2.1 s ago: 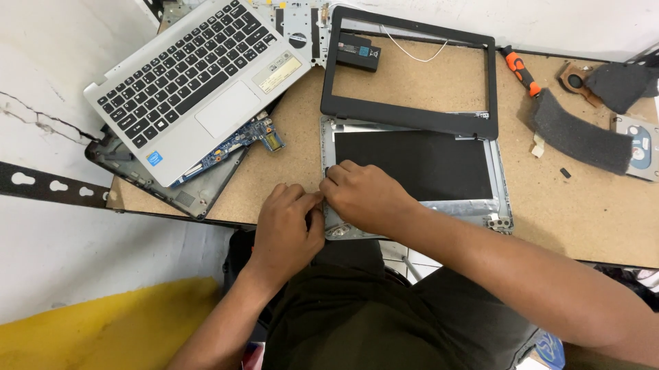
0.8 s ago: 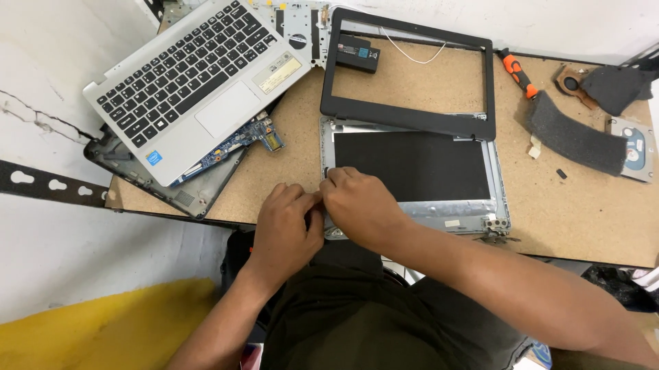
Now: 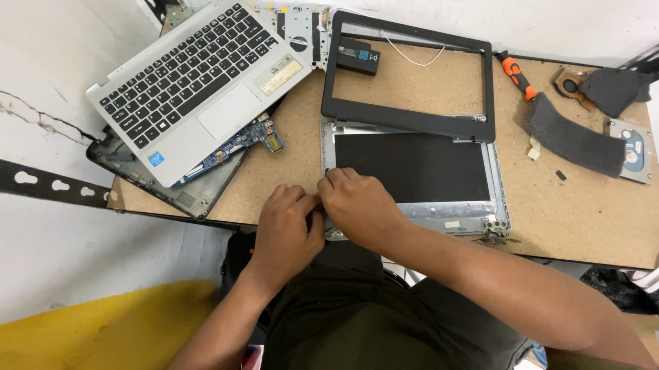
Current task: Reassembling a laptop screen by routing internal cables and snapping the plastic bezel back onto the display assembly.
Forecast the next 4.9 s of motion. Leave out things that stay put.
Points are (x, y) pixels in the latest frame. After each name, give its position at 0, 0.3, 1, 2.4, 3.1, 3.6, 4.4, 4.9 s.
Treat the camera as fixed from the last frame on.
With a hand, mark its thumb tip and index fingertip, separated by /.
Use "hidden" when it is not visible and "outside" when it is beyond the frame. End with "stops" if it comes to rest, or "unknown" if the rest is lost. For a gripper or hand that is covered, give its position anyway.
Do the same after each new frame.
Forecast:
thin black display cable: (325, 174) (325, 177) (325, 187) hidden (325, 196) (326, 185) hidden hidden

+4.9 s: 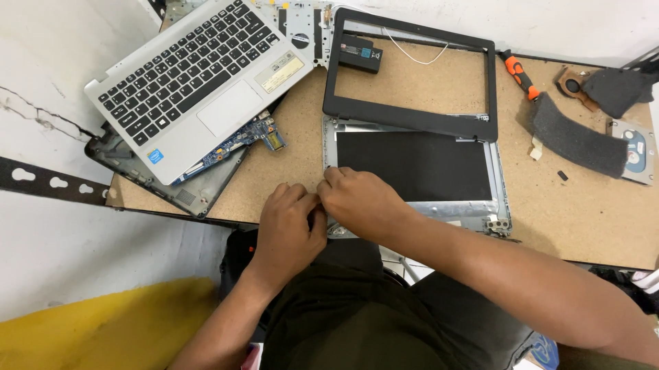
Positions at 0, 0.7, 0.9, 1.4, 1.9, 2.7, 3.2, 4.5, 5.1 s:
thin black display cable: hidden (326, 190) (327, 187) (328, 180) (327, 189) (328, 185) (326, 195) (327, 183) (328, 175)
left hand: (315, 208)/(322, 212) (314, 205)/(327, 200) (315, 205)/(326, 198) (318, 204)/(328, 195) (316, 204)/(328, 195) (315, 203)/(327, 195) (317, 205)/(328, 197) (318, 194)/(324, 191) (326, 186)/(323, 177)
right hand: (339, 194)/(337, 191) (327, 187)/(331, 185) (326, 184)/(327, 186) (329, 172)/(325, 170) (330, 189)/(331, 186) (329, 184)/(334, 178) (334, 191)/(333, 186) (326, 179)/(330, 181) (340, 182)/(332, 168)

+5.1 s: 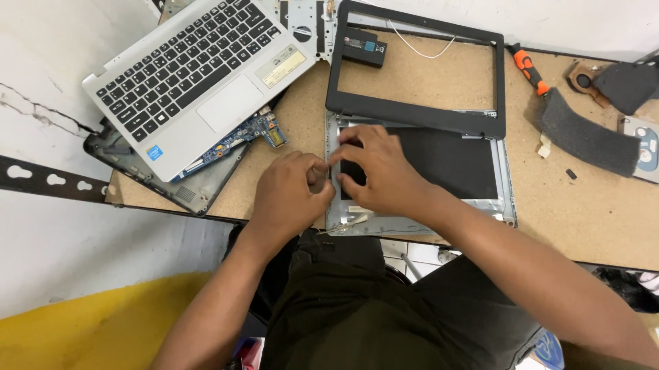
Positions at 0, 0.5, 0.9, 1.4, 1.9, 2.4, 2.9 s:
left hand: (327, 184)/(325, 175) (326, 184)/(323, 184) (324, 184)/(324, 186) (324, 184)/(324, 187) (325, 183)/(325, 186) (325, 205)/(323, 192) (319, 199)/(324, 194)
right hand: (342, 180)/(334, 166) (339, 179)/(322, 149) stops

